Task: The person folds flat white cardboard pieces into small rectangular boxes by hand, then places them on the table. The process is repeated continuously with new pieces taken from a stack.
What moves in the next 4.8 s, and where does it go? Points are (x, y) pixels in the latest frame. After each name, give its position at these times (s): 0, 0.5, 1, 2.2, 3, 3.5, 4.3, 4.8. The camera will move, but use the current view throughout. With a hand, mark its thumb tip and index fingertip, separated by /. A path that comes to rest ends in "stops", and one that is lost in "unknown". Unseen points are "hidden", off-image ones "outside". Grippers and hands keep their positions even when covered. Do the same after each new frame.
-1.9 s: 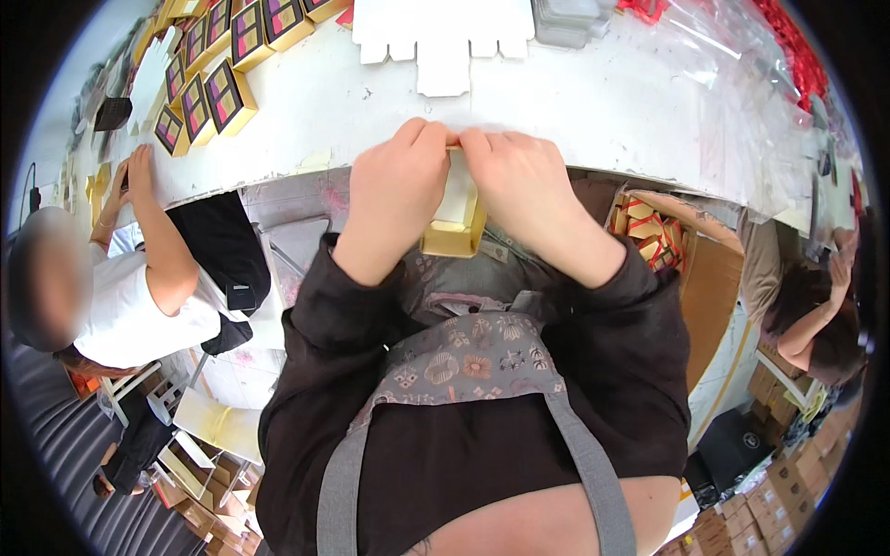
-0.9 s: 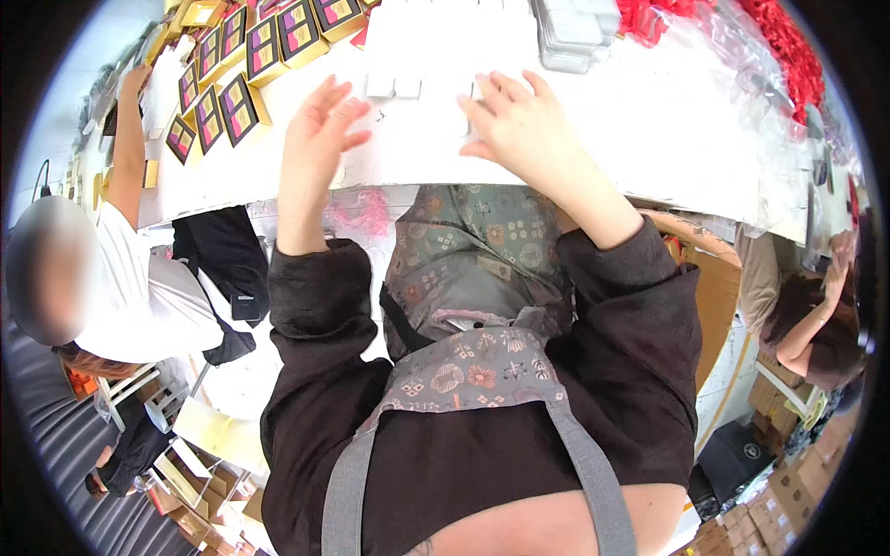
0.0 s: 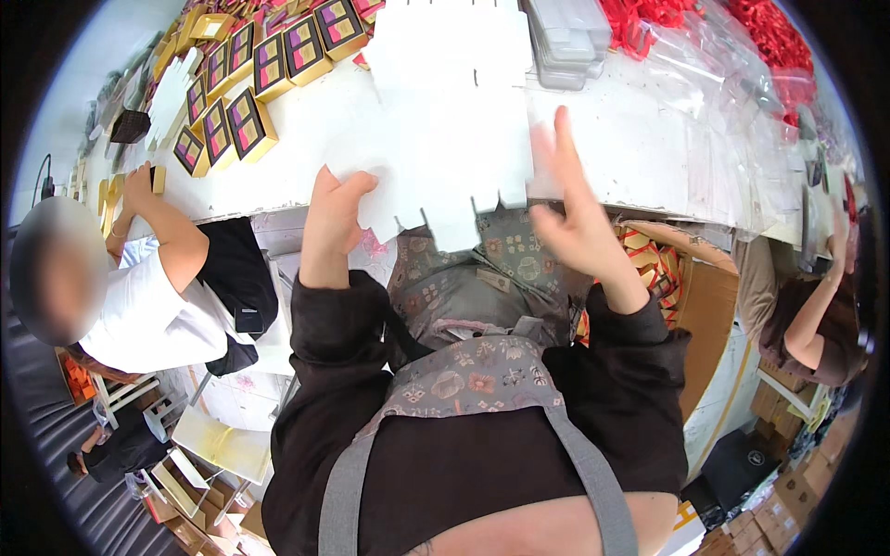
gold and white cardboard box: (445, 156) (452, 159) (479, 175) (476, 221) (470, 216) (461, 206) (449, 132) (489, 156)
left hand: (372, 168)/(378, 139) (433, 153)/(392, 114) (458, 187)/(433, 137) (454, 196)/(461, 153) (458, 190)/(468, 143) (449, 166)/(466, 139) (416, 113)/(422, 87) (456, 171)/(444, 101)
right hand: (533, 198)/(537, 133) (498, 229)/(496, 139) (504, 166)/(512, 144) (494, 165)/(492, 146) (486, 175)/(480, 143) (489, 174)/(491, 126) (472, 137)/(495, 95) (516, 158)/(531, 97)

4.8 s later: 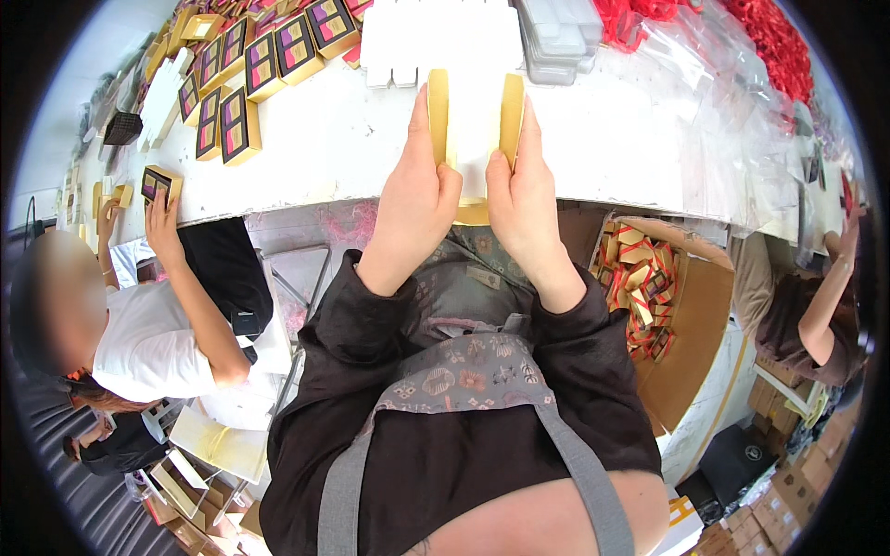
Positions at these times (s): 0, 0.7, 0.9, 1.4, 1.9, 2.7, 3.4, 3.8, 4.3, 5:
gold and white cardboard box: (474, 153) (471, 195) (471, 195) (475, 200) (458, 205) (109, 79) hidden hidden hidden hidden
gold and white cardboard box: (442, 33) (442, 33) (442, 33) (442, 33) (442, 33) (437, 40) (432, 120) (459, 135) (476, 162) (471, 173)
left hand: (442, 169)/(428, 98) (448, 178)/(446, 130) (453, 171)/(445, 122) (458, 164)/(458, 126) (450, 163)/(465, 135) (163, 106)/(184, 103) (364, 139)/(371, 103) (420, 168)/(396, 108) (449, 165)/(439, 119) (453, 169)/(431, 107)
right hand: (502, 155)/(517, 92) (491, 131)/(477, 130) (490, 137)/(486, 134) (481, 146)/(485, 144) (485, 168)/(485, 153) (436, 101)/(456, 58) (473, 193)/(487, 135) (509, 161)/(528, 112) (503, 178)/(497, 166) (493, 167)/(505, 105)

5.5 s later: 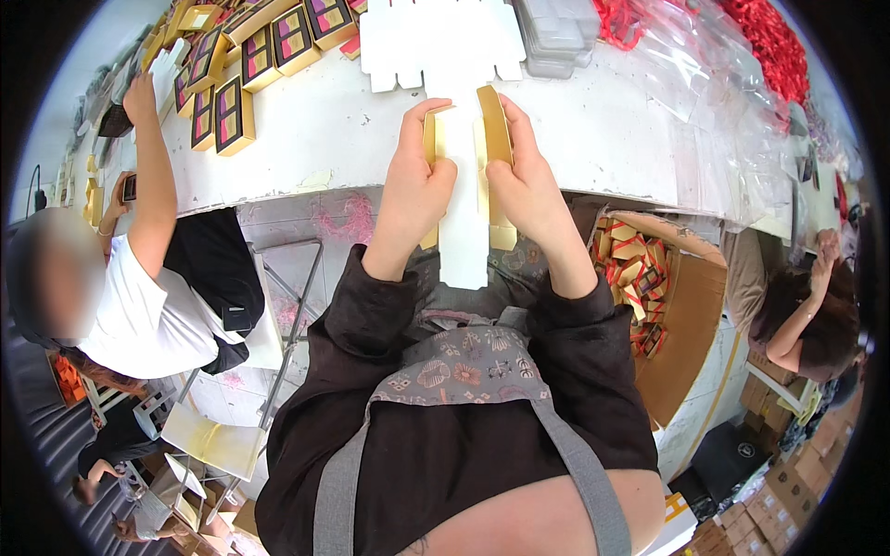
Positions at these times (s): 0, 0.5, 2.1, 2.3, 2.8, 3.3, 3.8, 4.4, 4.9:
gold and white cardboard box: (464, 181) (462, 210) (467, 185) (469, 125) (463, 165) (468, 195) (466, 207) (456, 206) (341, 83)
left hand: (434, 164)/(438, 102) (446, 185)/(453, 128) (417, 123)/(430, 86) (409, 148)/(403, 139) (437, 166)/(436, 104) (448, 179)/(449, 127) (447, 188)/(446, 137) (448, 154)/(453, 142) (304, 93)/(313, 70)
right hand: (496, 157)/(491, 99) (494, 151)/(493, 139) (466, 140)/(462, 107) (452, 166)/(544, 108) (477, 146)/(480, 108) (485, 136)/(492, 130) (474, 164)/(471, 128) (476, 168)/(477, 155) (432, 125)/(448, 70)

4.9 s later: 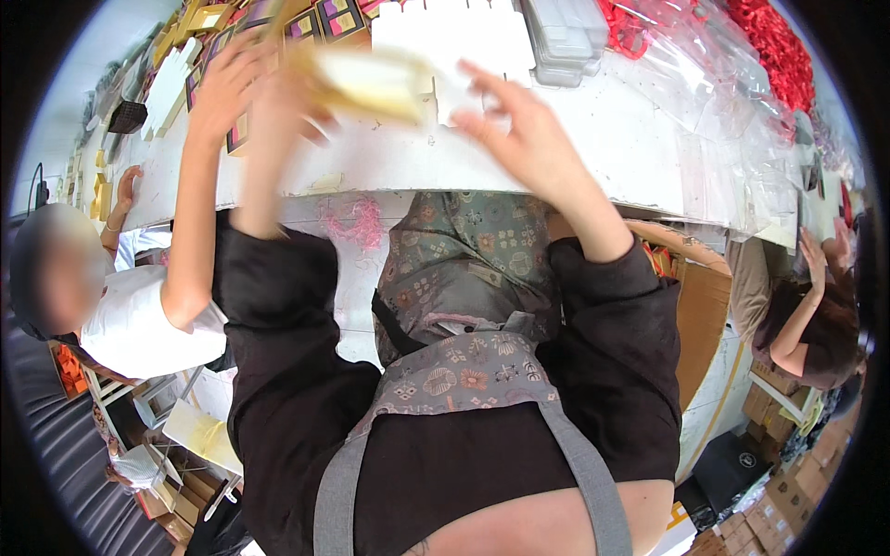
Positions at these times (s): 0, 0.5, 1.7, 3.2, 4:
gold and white cardboard box: (453, 44) (449, 64) (481, 176) (478, 209) (475, 229)
left hand: (322, 91)/(332, 69) (368, 103)/(376, 102) (470, 173)/(448, 153) (454, 192)/(469, 133) (457, 197)/(477, 158)
right hand: (449, 129)/(466, 76) (467, 134)/(470, 116) (506, 174)/(524, 134) (496, 191)/(492, 147) (488, 190)/(504, 183)

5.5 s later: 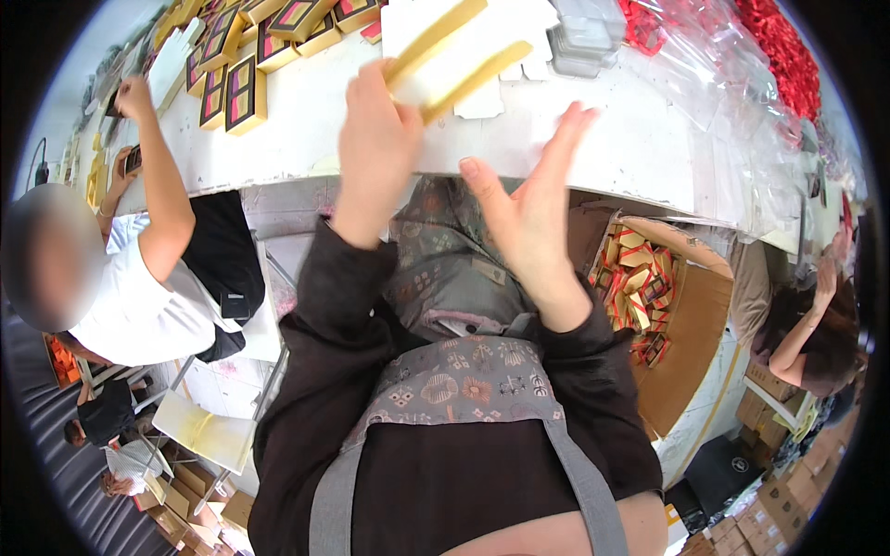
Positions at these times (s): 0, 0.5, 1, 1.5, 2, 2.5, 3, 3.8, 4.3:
gold and white cardboard box: (448, 67) (479, 153) (483, 173) (478, 182) (468, 197) (474, 178) (485, 120) (454, 145) (462, 157)
left hand: (405, 107)/(394, 64) (455, 142)/(454, 90) (462, 146)/(468, 107) (461, 151)/(468, 120) (474, 176)/(494, 130) (469, 117)/(464, 110) (429, 115)/(430, 58) (389, 122)/(399, 96) (447, 187)/(428, 105)
right hand: (461, 167)/(581, 108) (504, 137)/(498, 92) (510, 122)/(517, 116) (482, 147)/(500, 139) (496, 153)/(492, 137) (505, 134)/(503, 122) (527, 94)/(547, 93) (510, 152)/(520, 102) (497, 138)/(505, 131)

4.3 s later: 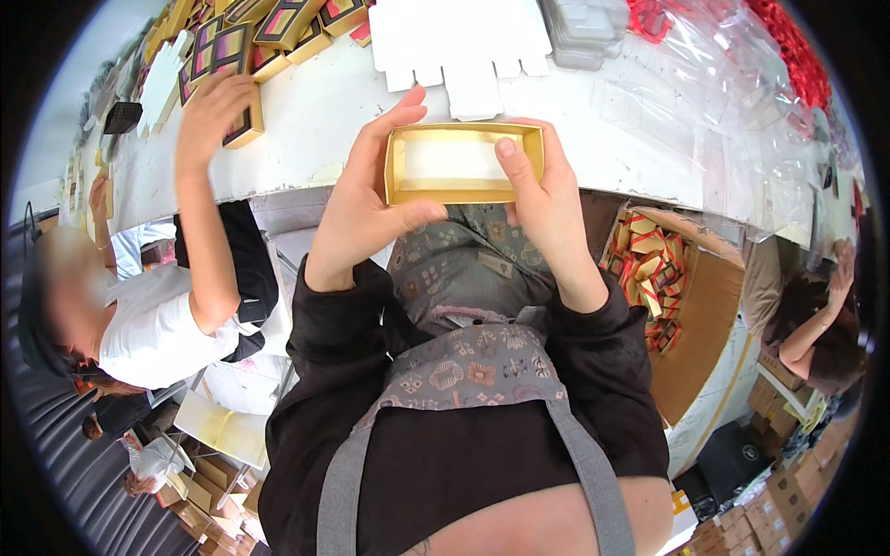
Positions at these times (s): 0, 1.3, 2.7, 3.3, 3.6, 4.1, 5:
gold and white cardboard box: (460, 32) (455, 31) (453, 149) (493, 160) (487, 160) (480, 208) (483, 215)
left hand: (448, 198)/(424, 113) (336, 101)/(353, 93) (368, 185)/(396, 140) (462, 187)/(448, 122) (461, 178)/(445, 106) (462, 178)/(469, 121) (468, 180)/(470, 133)
right hand: (499, 141)/(509, 131) (477, 100)/(492, 91) (513, 137)/(530, 122) (512, 157)/(526, 133) (507, 171)/(525, 116) (498, 150)/(493, 128) (524, 135)/(500, 141)

